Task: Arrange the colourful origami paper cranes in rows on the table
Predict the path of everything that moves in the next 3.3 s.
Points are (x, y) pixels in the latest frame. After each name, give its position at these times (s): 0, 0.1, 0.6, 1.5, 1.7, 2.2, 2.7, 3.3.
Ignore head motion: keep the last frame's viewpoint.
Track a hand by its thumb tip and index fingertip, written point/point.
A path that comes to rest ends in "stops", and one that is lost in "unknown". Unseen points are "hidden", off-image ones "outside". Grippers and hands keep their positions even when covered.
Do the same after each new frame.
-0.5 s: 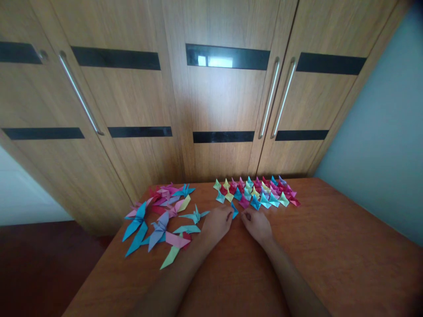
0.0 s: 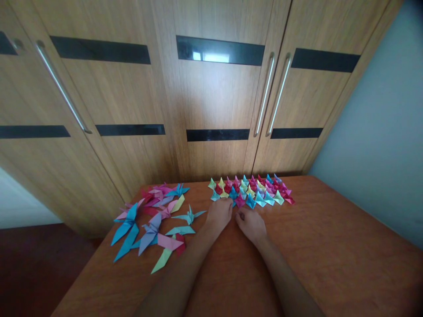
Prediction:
left hand: (230, 205)/(232, 209) (231, 205)/(232, 209) (231, 204)/(232, 208) (232, 206)/(234, 208) (225, 209)/(227, 211) (149, 199)/(152, 194) (157, 196)/(162, 189) (164, 183)/(166, 179)
right hand: (239, 215)/(238, 218) (239, 214)/(238, 218) (240, 213)/(238, 206) (242, 212)/(240, 213) (235, 217)/(234, 221) (230, 225)/(228, 228) stops

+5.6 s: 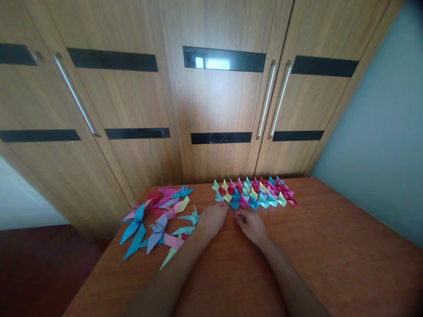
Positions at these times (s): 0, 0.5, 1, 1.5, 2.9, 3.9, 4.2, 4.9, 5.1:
mint green paper crane: (194, 217) (194, 217) (194, 217) (194, 217) (194, 217) (196, 217) (206, 222) (220, 229) (218, 232)
left hand: (226, 210)/(228, 211) (229, 212)/(230, 214) (228, 210)/(229, 210) (229, 209)/(230, 209) (205, 265)/(210, 273) (183, 218)/(186, 219) (192, 223)/(198, 221) (211, 237)/(211, 220) (214, 236)/(215, 233)
right hand: (238, 217)/(236, 220) (238, 217)/(236, 221) (237, 218)/(236, 221) (237, 218)/(236, 221) (218, 240)/(216, 243) (219, 228)/(218, 232) (225, 219)/(221, 219) (231, 224)/(230, 214) (230, 229)/(228, 217)

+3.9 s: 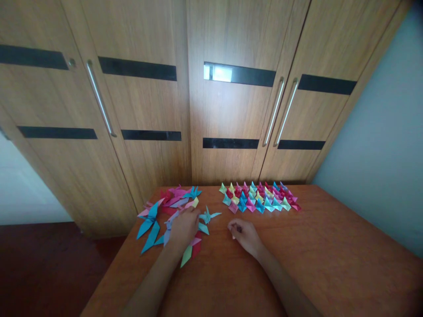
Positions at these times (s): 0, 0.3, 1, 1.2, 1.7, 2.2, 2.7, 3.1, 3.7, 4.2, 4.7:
mint green paper crane: (208, 217) (219, 221) (233, 227) (231, 230) (230, 234) (233, 235) (231, 229) (227, 226) (240, 220) (237, 218) (236, 216)
left hand: (196, 217)/(199, 218) (207, 221)/(211, 219) (226, 234)/(224, 219) (229, 233)/(228, 231) (229, 237)/(227, 238) (227, 236)/(227, 239) (222, 229)/(222, 235) (221, 227)/(220, 234) (224, 235)/(225, 239) (226, 238)/(227, 242) (228, 241)/(229, 245)
right hand: (230, 228)/(229, 232) (237, 218)/(232, 219) (244, 223)/(242, 214) (243, 227)/(241, 217) (235, 234)/(233, 233) (247, 232)/(244, 234) (248, 223)/(248, 228) (247, 226)/(246, 232) (246, 226)/(247, 231) (243, 221)/(245, 225) (243, 219)/(244, 223)

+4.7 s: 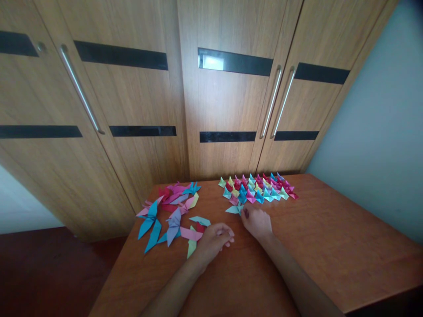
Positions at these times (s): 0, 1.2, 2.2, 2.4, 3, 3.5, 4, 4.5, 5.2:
mint green paper crane: (238, 209) (251, 207) stops
lavender paper crane: (174, 225) (174, 225) (198, 218) (232, 230) (240, 230) (237, 226) (236, 224) (231, 222) (235, 222)
left hand: (232, 233)/(233, 237) (175, 212)/(175, 207) (193, 217)/(194, 216) (228, 225)/(232, 228) (235, 229)/(235, 233) (232, 225)/(231, 232) (227, 222)/(226, 230) (224, 218)/(221, 229) (231, 224)/(227, 234)
right hand: (244, 211)/(246, 214) (243, 221)/(245, 229) (241, 219)/(241, 228) (246, 216)/(239, 224) (241, 221)/(241, 223) (245, 222)/(244, 229) (251, 213)/(254, 223) (256, 209)/(260, 220) (244, 219)/(244, 224)

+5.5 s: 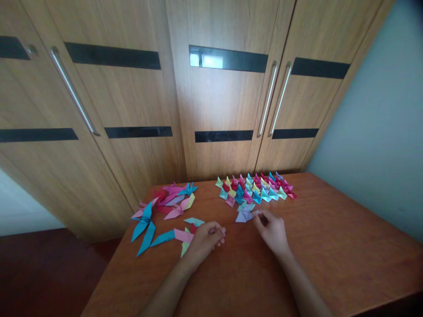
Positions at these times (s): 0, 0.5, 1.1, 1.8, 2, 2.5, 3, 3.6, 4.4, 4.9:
mint green paper crane: (247, 207) (247, 207) (247, 207) (247, 213) (241, 213) (237, 210) stops
lavender paper crane: (245, 215) (262, 224) (260, 226) (268, 222) (267, 222) (265, 223) (264, 223) (258, 211) (255, 207) (256, 208)
left hand: (226, 229)/(223, 237) (229, 232)/(226, 240) (235, 222)/(234, 225) (233, 214)/(233, 218) (225, 215)/(227, 219) (224, 213)/(226, 218) (224, 212)/(223, 211) stops
right hand: (255, 215)/(254, 217) (270, 222)/(271, 227) (265, 226)/(268, 233) (270, 224)/(272, 231) (270, 224)/(272, 231) (269, 225)/(272, 232) (269, 225)/(272, 233) (262, 213)/(264, 215) (255, 210)/(259, 213) (267, 205)/(268, 207)

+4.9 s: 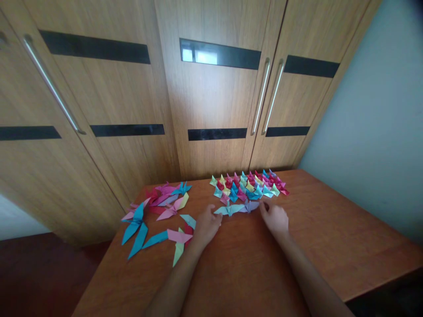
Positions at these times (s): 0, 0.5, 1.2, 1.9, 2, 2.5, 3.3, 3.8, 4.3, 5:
large blue paper crane: (136, 221) (136, 221) (136, 221) (136, 221) (136, 221) (138, 225) (210, 217) (227, 239) (228, 238) (221, 227)
left hand: (220, 213)/(216, 207) (216, 210)/(211, 200) (211, 209)/(208, 201) (132, 222)/(130, 215) (128, 226)/(124, 220) (133, 234)/(130, 231) (200, 217)/(199, 220) (222, 237)/(221, 239) (219, 236)/(219, 244) (213, 227)/(212, 236)
right hand: (261, 203)/(262, 205) (262, 200)/(260, 196) (262, 200)/(260, 195) (253, 206)/(249, 203) (250, 208)/(245, 205) (249, 209)/(244, 207) (248, 212)/(238, 215) (231, 235)/(229, 237) (241, 232)/(240, 237) (244, 219)/(244, 226)

